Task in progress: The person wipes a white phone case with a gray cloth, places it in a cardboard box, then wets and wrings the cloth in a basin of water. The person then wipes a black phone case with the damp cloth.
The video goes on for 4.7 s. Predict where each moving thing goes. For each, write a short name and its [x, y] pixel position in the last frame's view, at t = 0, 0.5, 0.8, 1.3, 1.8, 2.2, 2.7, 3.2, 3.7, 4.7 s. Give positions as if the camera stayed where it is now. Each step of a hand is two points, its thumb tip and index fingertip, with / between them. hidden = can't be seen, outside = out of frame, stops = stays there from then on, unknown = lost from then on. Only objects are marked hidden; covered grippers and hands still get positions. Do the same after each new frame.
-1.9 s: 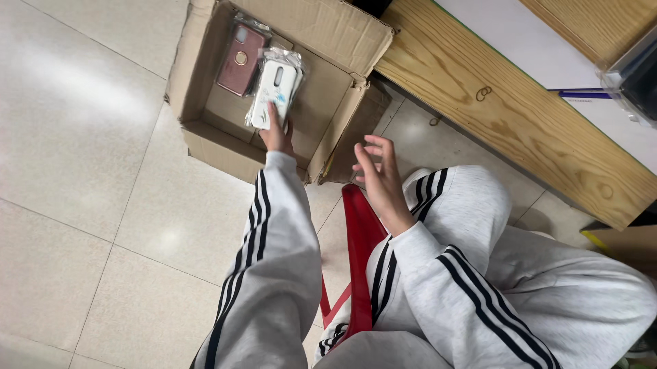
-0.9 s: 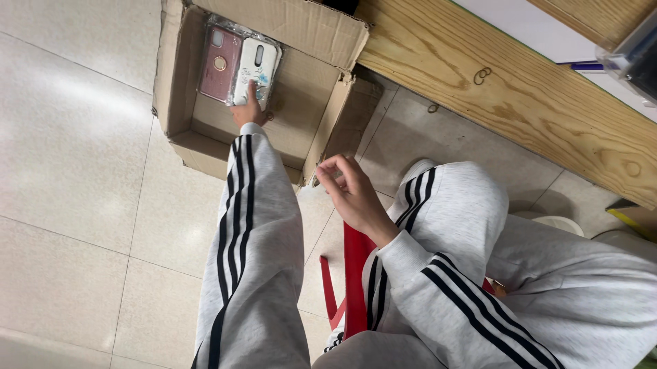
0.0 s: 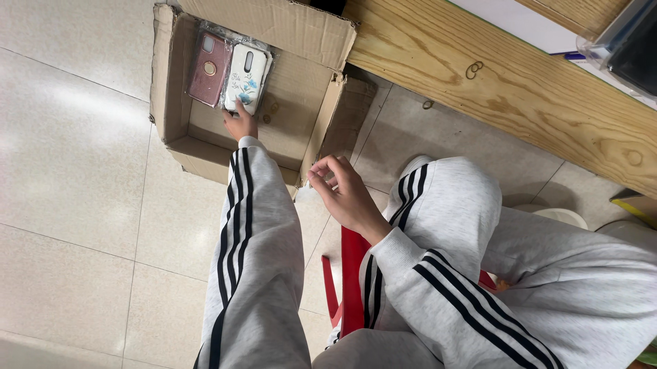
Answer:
stack of white floral phone cases in plastic wrap: [246, 79] [201, 61] stops
gray cloth: hidden hidden hidden [562, 307] [532, 286] [504, 256] [488, 246] [520, 260] [539, 264] [538, 274]
left hand: [236, 98]/[223, 109] [286, 159]/[277, 154] [404, 216]/[406, 197] [512, 241]/[509, 209] [480, 247]/[484, 217] [505, 238]/[510, 206] [514, 229]/[525, 196] [513, 230]/[523, 197] [512, 231]/[524, 198] [512, 236]/[524, 204]
right hand: [309, 174]/[312, 171] [372, 184]/[369, 178] outside [546, 321]/[544, 325] [512, 288]/[518, 287] [500, 257]/[516, 253] [485, 241]/[489, 244] [523, 250]/[521, 253] [550, 255]/[527, 259] [561, 270]/[545, 266]

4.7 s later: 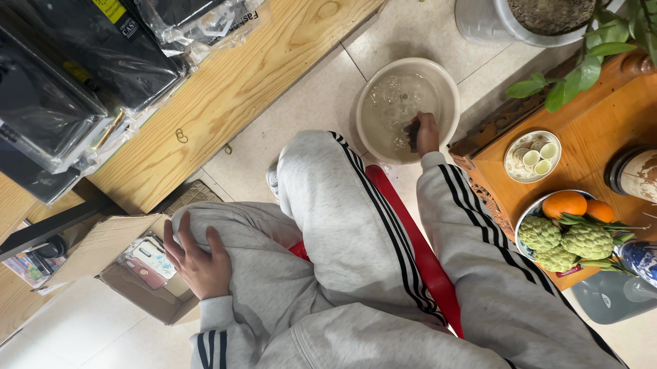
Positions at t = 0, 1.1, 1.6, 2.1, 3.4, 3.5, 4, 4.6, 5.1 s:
gray cloth: [414, 133] [451, 153] [463, 168] [430, 118] [459, 149] [463, 152] [466, 149] [471, 156] [449, 180]
left hand: [210, 230]/[188, 214] [383, 175]/[397, 156] [461, 169]/[473, 143] [429, 127]/[419, 105] [435, 136]/[458, 122] [443, 137]/[457, 116] [462, 170]/[472, 120] [437, 158]/[471, 137] [465, 167]/[477, 168]
right hand: [419, 111]/[412, 121] [469, 146]/[474, 135] [465, 160]/[480, 145] [505, 154]/[468, 161] [451, 163]/[456, 144] [466, 162]/[465, 159] [476, 146]/[476, 126] [505, 137]/[475, 135] [468, 153]/[438, 151]

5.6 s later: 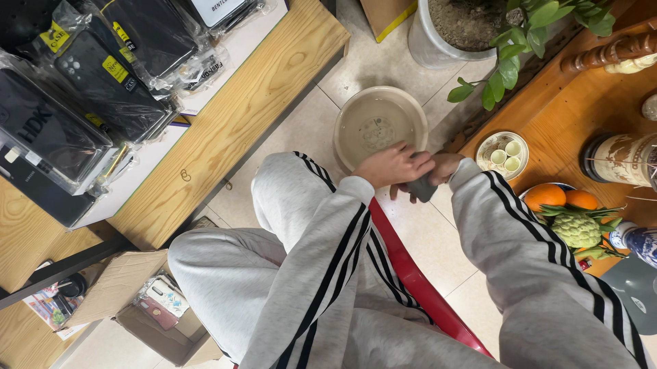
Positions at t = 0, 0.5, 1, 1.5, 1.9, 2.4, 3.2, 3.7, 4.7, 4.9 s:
gray cloth: [420, 186] [407, 160] [390, 153] [417, 145] [420, 179] [414, 181] [395, 152] [387, 147] [418, 168] [423, 171]
left hand: [423, 163]/[423, 165] [393, 150]/[396, 156] [391, 159]/[384, 156] [391, 135]/[400, 130] [415, 149]/[417, 151] [407, 146]/[409, 150] [389, 151]/[388, 152] [385, 152]/[380, 150] [410, 136]/[411, 141] [416, 141]/[414, 147]
right hand: [438, 181]/[429, 172] [390, 175]/[397, 168] [397, 148]/[389, 140] [421, 123]/[402, 120] [412, 188]/[393, 175] [389, 177]/[383, 177] [399, 150]/[392, 132] [394, 139]/[389, 133] [426, 149]/[386, 154] [407, 174]/[408, 172]

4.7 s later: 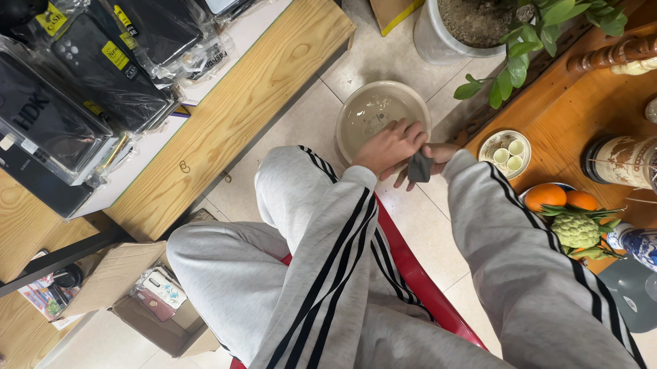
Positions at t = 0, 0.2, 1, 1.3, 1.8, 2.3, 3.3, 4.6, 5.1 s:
gray cloth: [419, 167] [423, 170] [398, 147] [396, 146] [397, 146] [422, 141] [415, 177] [393, 147] [391, 146]
left hand: [412, 134]/[413, 139] [417, 140]/[416, 146] [390, 144]/[390, 150] [399, 150]/[392, 152] [396, 154]/[393, 151] [399, 127]/[407, 123] [405, 142]/[409, 144] [387, 149]/[385, 149] [389, 149]/[384, 151]
right hand: [427, 148]/[387, 152] [407, 173]/[408, 171] [402, 144]/[396, 127] [401, 130]/[395, 130] [399, 148]/[396, 131] [421, 133]/[407, 124] [394, 176]/[384, 176] [401, 145]/[392, 129] [398, 140]/[390, 130]

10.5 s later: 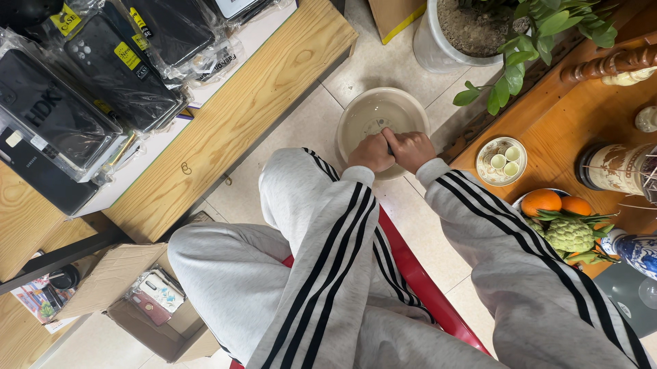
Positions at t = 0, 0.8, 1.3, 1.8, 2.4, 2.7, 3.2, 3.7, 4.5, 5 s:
gray cloth: [390, 150] [390, 149] [396, 145] [378, 136] [172, 207] [179, 219] [194, 204] [184, 230] [205, 223] [200, 207]
left hand: [391, 155]/[384, 155] [394, 154]/[388, 153] [392, 153]/[390, 149] [318, 176]/[303, 144] [184, 231]/[192, 210] [190, 226]/[203, 217] [182, 224]/[201, 220] [194, 233]/[164, 222] [187, 219]/[198, 220] [203, 208]/[194, 198]
right hand: [395, 139]/[387, 134] [396, 139]/[387, 133] [400, 145]/[397, 131] [379, 149]/[383, 136] [172, 217]/[178, 192] [179, 238]/[186, 212] [206, 180]/[208, 179] [166, 215]/[168, 215] [155, 211]/[193, 189] [193, 206]/[212, 210]

